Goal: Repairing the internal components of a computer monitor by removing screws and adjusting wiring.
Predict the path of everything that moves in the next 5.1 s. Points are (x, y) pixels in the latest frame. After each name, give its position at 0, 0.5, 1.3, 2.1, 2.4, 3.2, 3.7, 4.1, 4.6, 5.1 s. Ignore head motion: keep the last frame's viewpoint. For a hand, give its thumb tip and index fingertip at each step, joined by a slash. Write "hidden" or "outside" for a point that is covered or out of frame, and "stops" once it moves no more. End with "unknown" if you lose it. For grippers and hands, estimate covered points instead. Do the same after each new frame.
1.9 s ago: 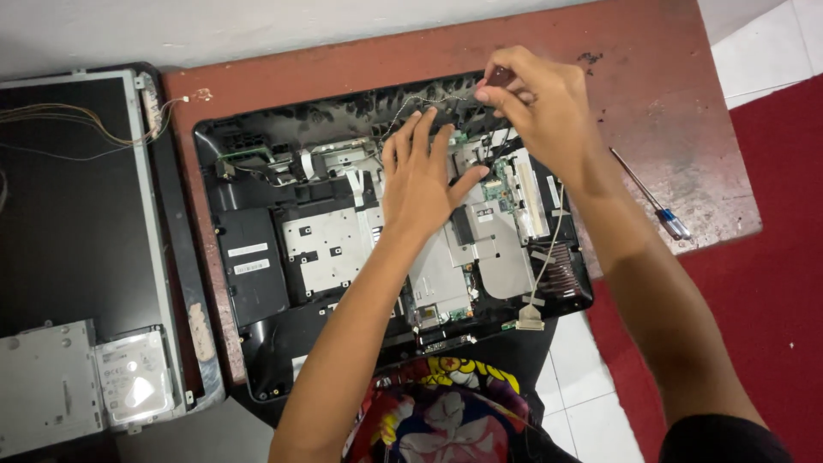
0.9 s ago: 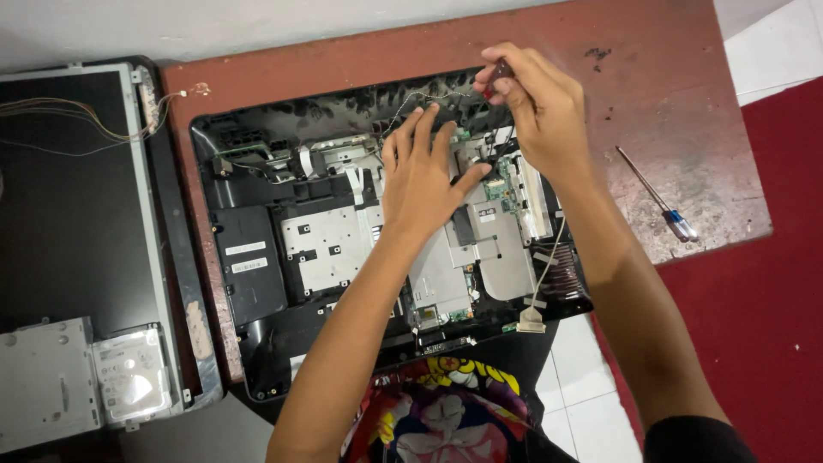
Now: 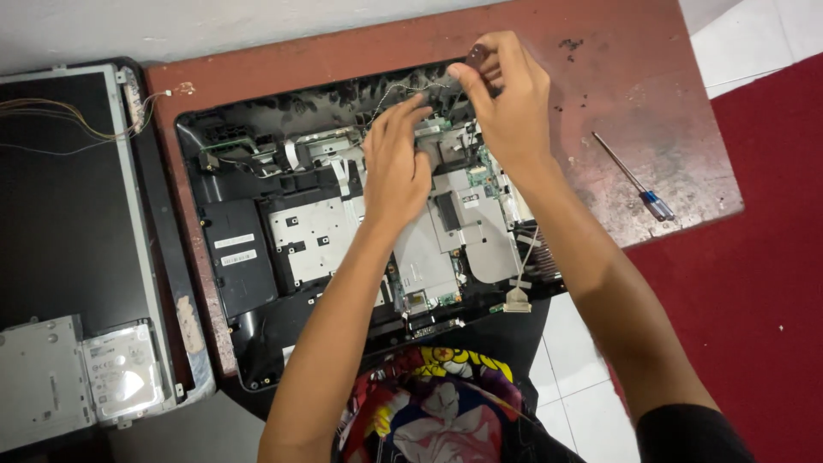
red-handled screwdriver: (471, 69) (611, 137) (578, 178) stops
thin black cable with white connector: hidden (479, 117) (479, 117) (465, 126) stops
left hand: (414, 156)/(430, 112) (425, 145)/(436, 143) (428, 142)/(431, 118) (427, 151)/(433, 119) (428, 150)/(432, 121) (434, 151)/(433, 119) (440, 148)/(433, 118) (440, 147)/(432, 119) (432, 148)/(437, 131) (435, 148)/(434, 128)
right hand: (454, 65)/(476, 56) (657, 125)/(670, 130) (571, 165)/(576, 150) (460, 135)/(461, 133) (463, 139)/(462, 136) (461, 132)/(462, 134) (459, 136)/(458, 132) (458, 135)/(463, 134) stops

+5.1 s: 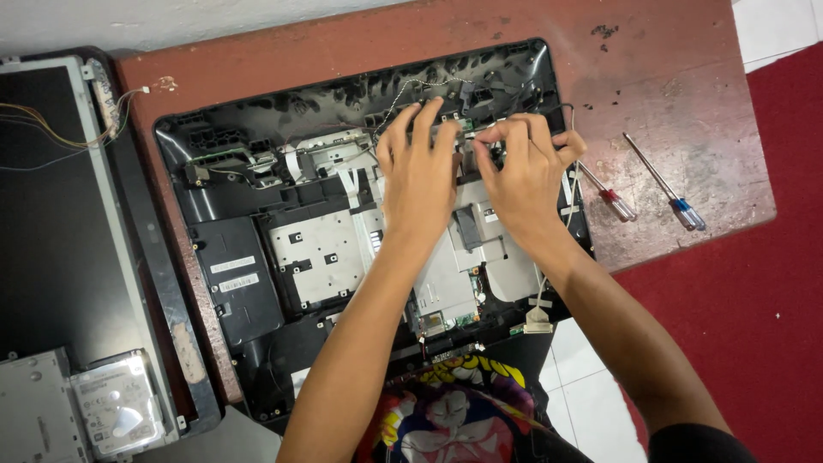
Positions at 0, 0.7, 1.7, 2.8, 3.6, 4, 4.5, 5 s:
thin black cable with white connector: (487, 130) (489, 129) (486, 127) (504, 134) (525, 116) (521, 119) (513, 114) (513, 114)
left hand: (454, 155)/(454, 134) (449, 152)/(458, 130) (442, 164)/(453, 131) (452, 162)/(446, 124) (466, 158)/(453, 131) (480, 170)/(457, 169) (482, 170)/(453, 166) (482, 168)/(453, 162)
right hand: (480, 135)/(493, 142) (482, 133)/(491, 138) (488, 125)/(489, 148) (493, 134)/(507, 140) (546, 108)/(532, 116) (542, 126)/(521, 131) (509, 190)/(505, 173) (497, 181)/(503, 172)

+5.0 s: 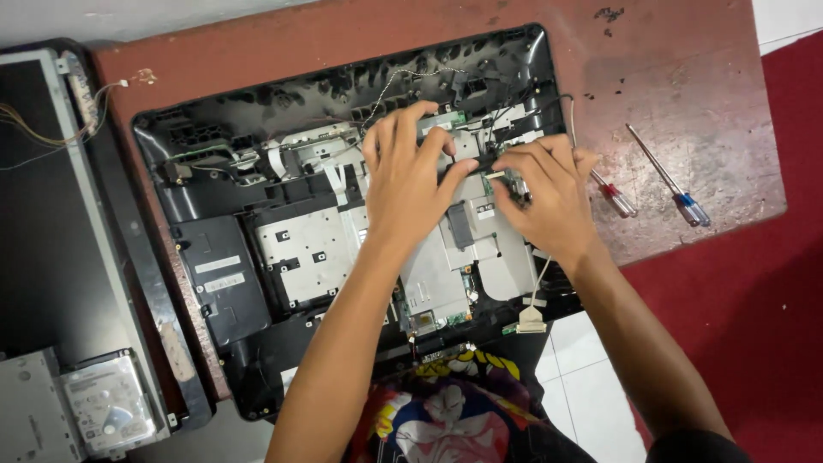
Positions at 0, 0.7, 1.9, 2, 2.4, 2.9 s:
left hand: (474, 164)/(443, 158) (475, 162)/(444, 154) (229, 294)/(193, 264) (229, 293)/(195, 262) (235, 289)/(197, 263) (237, 288)/(195, 261)
right hand: (490, 177)/(496, 168) (511, 185)/(499, 169) (514, 178)/(501, 155) (513, 178)/(502, 152) (503, 177)/(490, 147) (483, 180)/(472, 143)

